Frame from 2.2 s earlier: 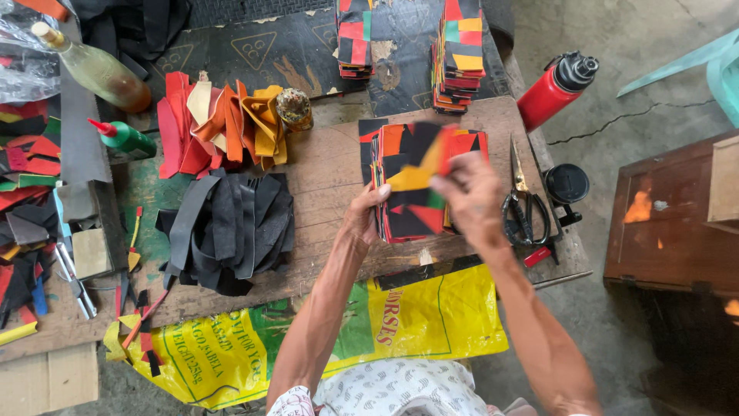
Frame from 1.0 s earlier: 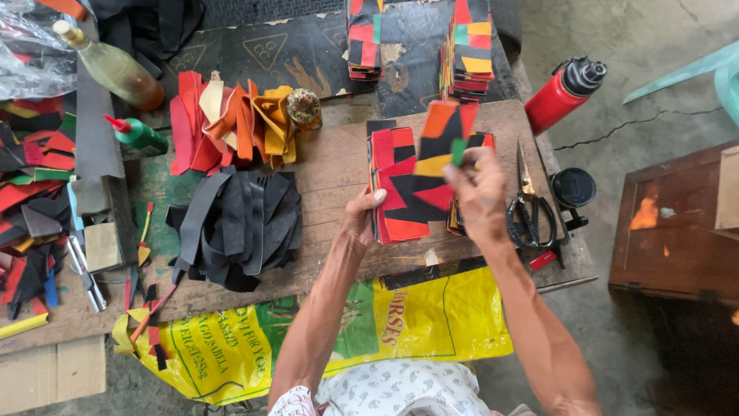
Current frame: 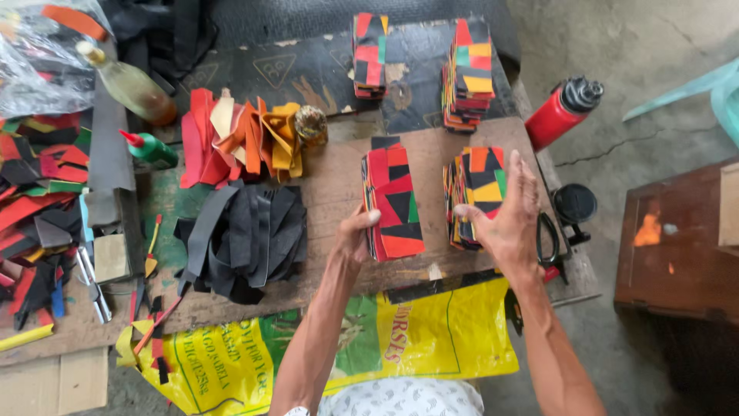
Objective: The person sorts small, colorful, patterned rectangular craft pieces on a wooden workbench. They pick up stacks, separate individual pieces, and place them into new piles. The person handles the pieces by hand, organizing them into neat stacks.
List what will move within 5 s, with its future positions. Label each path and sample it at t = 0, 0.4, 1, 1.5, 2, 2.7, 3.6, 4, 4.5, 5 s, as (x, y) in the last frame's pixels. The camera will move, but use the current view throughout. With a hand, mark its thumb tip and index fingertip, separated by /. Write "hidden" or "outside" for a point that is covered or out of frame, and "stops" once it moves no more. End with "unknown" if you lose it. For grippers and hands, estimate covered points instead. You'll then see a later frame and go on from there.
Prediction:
stack of patchwork pieces: (393, 202) (386, 200) (358, 200) (355, 201) (359, 203) (354, 200) (354, 203) (358, 203) (330, 205) (340, 206)
patchwork piece with blue stripe and orange top: hidden hidden hidden (356, 200) (368, 200) (404, 185) (397, 195) (388, 206) (399, 184) (402, 166)
patchwork piece with grey patch: hidden hidden hidden hidden hidden (353, 197) hidden hidden (333, 202) (343, 203)
left hand: (376, 213)/(389, 185) (377, 212)/(384, 185) (343, 211)/(351, 188) (336, 210)/(350, 188) (355, 210)/(363, 188) (346, 207)/(356, 183) (359, 210)/(363, 185) (366, 211)/(371, 191) (333, 213)/(335, 195) (327, 212)/(335, 193)
right hand: (458, 205)/(511, 152) (396, 214)/(409, 183) (392, 188)/(398, 170) (409, 176)/(415, 167) (380, 208)/(389, 197) (403, 194)/(406, 183) (405, 195)/(406, 185) (390, 211)/(389, 198) (403, 200)/(409, 175) (374, 195)/(413, 154)

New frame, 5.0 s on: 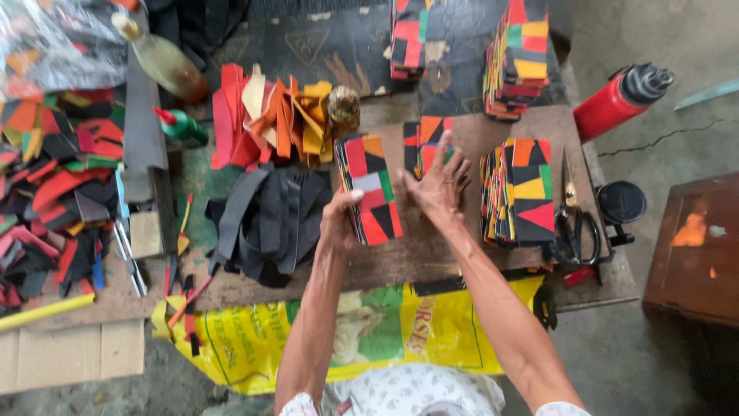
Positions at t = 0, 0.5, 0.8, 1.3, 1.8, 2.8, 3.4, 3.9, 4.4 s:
stack of patchwork pieces: (368, 190) (398, 178) (396, 179) (383, 181) (381, 182) (387, 182) (372, 178) (374, 182) (377, 183)
patchwork piece with grey patch: (372, 187) (410, 177) (436, 167) (426, 162) hidden hidden hidden hidden hidden
black, yellow and red patchwork piece: hidden hidden (396, 177) (387, 179) (411, 181) (516, 180) stops
left hand: (355, 196)/(364, 176) (398, 184)/(402, 161) (384, 184)/(401, 170) (375, 189)/(381, 170) (372, 180)/(385, 171) (391, 182)/(393, 161) (373, 179)/(383, 167) (380, 184)/(386, 168) (379, 182)/(390, 168)
right hand: (403, 180)/(448, 138) (429, 190)/(435, 175) (445, 176)/(454, 168) (426, 187)/(424, 171) (427, 188)/(424, 174) (439, 178)/(444, 164) (432, 164)/(431, 152) (434, 152)/(465, 131) (462, 130)/(470, 123)

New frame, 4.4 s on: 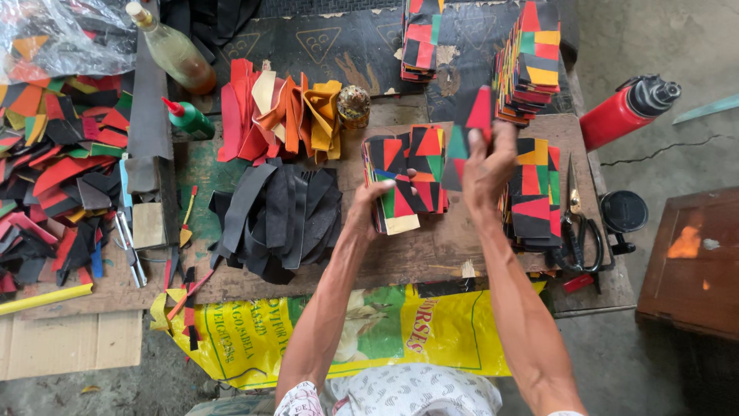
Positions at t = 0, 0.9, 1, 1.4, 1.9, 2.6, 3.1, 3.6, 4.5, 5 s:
stack of patchwork pieces: (390, 185) (385, 179) (387, 180) (380, 177) (391, 179) (414, 186) (419, 183) (429, 183) (411, 181) (412, 186)
patchwork piece with green and brown patches: hidden hidden hidden (383, 175) (410, 175) (526, 186) (526, 195) (560, 201) stops
red patchwork piece with green patch: hidden hidden hidden hidden hidden (415, 184) (422, 181) (434, 182) (444, 184) (486, 173)
left hand: (392, 184)/(403, 171) (379, 175)/(386, 168) (381, 176)/(389, 170) (368, 171)/(377, 165) (390, 175)/(397, 169) (405, 176)/(432, 175) (412, 175)/(437, 173) (425, 178)/(429, 170) (412, 179)/(416, 171) (403, 178)/(421, 170)
right hand: (476, 135)/(484, 129) (422, 176)/(421, 164) (414, 186)/(416, 170) (440, 169)/(447, 152) (426, 185)/(426, 173) (528, 190)/(572, 160) (502, 168)/(524, 137) (464, 186)/(471, 163) (463, 187)/(463, 174) (492, 173)/(494, 153)

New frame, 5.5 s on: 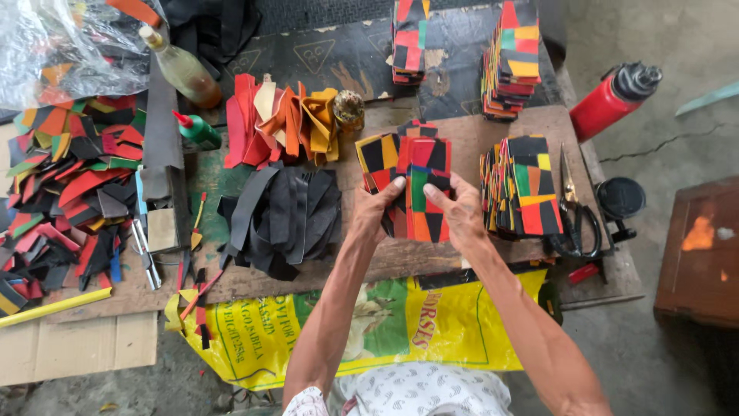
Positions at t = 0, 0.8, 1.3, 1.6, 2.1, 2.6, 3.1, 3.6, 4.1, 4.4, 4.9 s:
stack of patchwork pieces: (383, 183) (384, 189) (410, 184) (419, 189) (426, 190) (412, 190) (403, 177) (402, 171) hidden hidden hidden
pile of red and black patchwork pieces: (429, 156) (429, 156) (429, 156) (429, 156) (429, 156) (429, 156) (429, 156) (429, 156) (418, 162) (413, 165) (426, 161)
patchwork piece with yellow top and brown band: hidden hidden (421, 184) (443, 190) (538, 191) (544, 167) stops
red patchwork piece with black triangles: hidden hidden hidden hidden (427, 189) (444, 186) (490, 164) (484, 160) hidden hidden hidden
left hand: (400, 180)/(397, 168) (387, 181)/(389, 176) (395, 168)/(420, 168) (415, 178)/(418, 173) (415, 171)/(441, 170) (406, 164)/(426, 167) (377, 153)/(413, 159) (399, 173)/(405, 147) (377, 155)/(378, 152) (392, 171)/(388, 161) (393, 168)/(380, 147)
right hand: (426, 188)/(427, 172) (414, 187)/(416, 173) (528, 176)/(540, 158) (510, 186)/(518, 167) (536, 183)/(543, 164) (462, 194)/(466, 171) (512, 174)/(516, 153) (502, 167)/(510, 145) (432, 175)/(447, 150) (428, 165)/(441, 149) (441, 211)/(451, 179)

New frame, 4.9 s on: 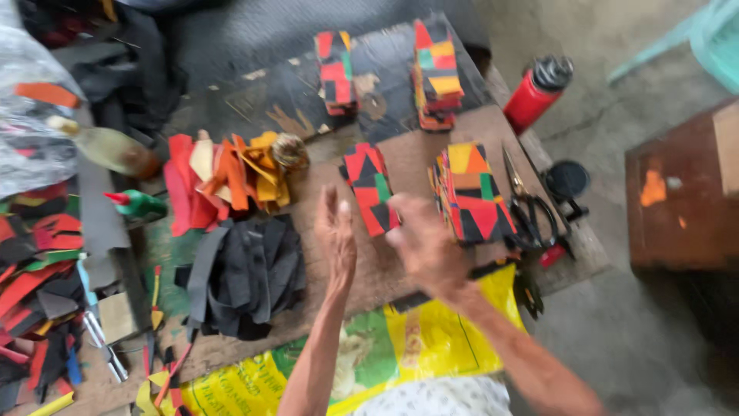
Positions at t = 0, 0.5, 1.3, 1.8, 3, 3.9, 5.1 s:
pile of red and black patchwork pieces: (371, 188) (371, 188) (362, 193) (360, 202) (371, 233) (358, 180) (306, 89)
left hand: (342, 202)/(326, 183) (463, 229)/(447, 195) (361, 218)/(363, 201) (362, 231)/(364, 211) (360, 245)/(342, 200) (360, 193)/(343, 161) (348, 69)/(342, 66)
right hand: (397, 237)/(398, 204) (472, 196)/(486, 168) (359, 206)/(382, 174) (355, 213)/(380, 178) (382, 257)/(392, 218) (358, 213)/(374, 167) (432, 88)/(428, 78)

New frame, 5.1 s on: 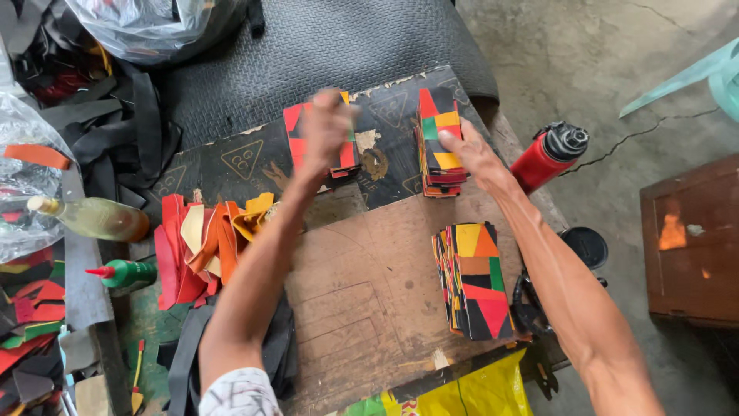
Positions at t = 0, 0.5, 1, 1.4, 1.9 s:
tall stack of yellow-accented patchwork pieces: (441, 132) (443, 128) (453, 129) (482, 116) outside
left hand: (348, 112)/(341, 106) (436, 125)/(427, 130) (444, 124)/(437, 128) (454, 107)/(440, 104) (384, 383)/(424, 327)
right hand: (443, 136)/(438, 120) (452, 133)/(443, 134) (456, 130)/(447, 126) (479, 120)/(494, 81) (459, 393)/(359, 329)

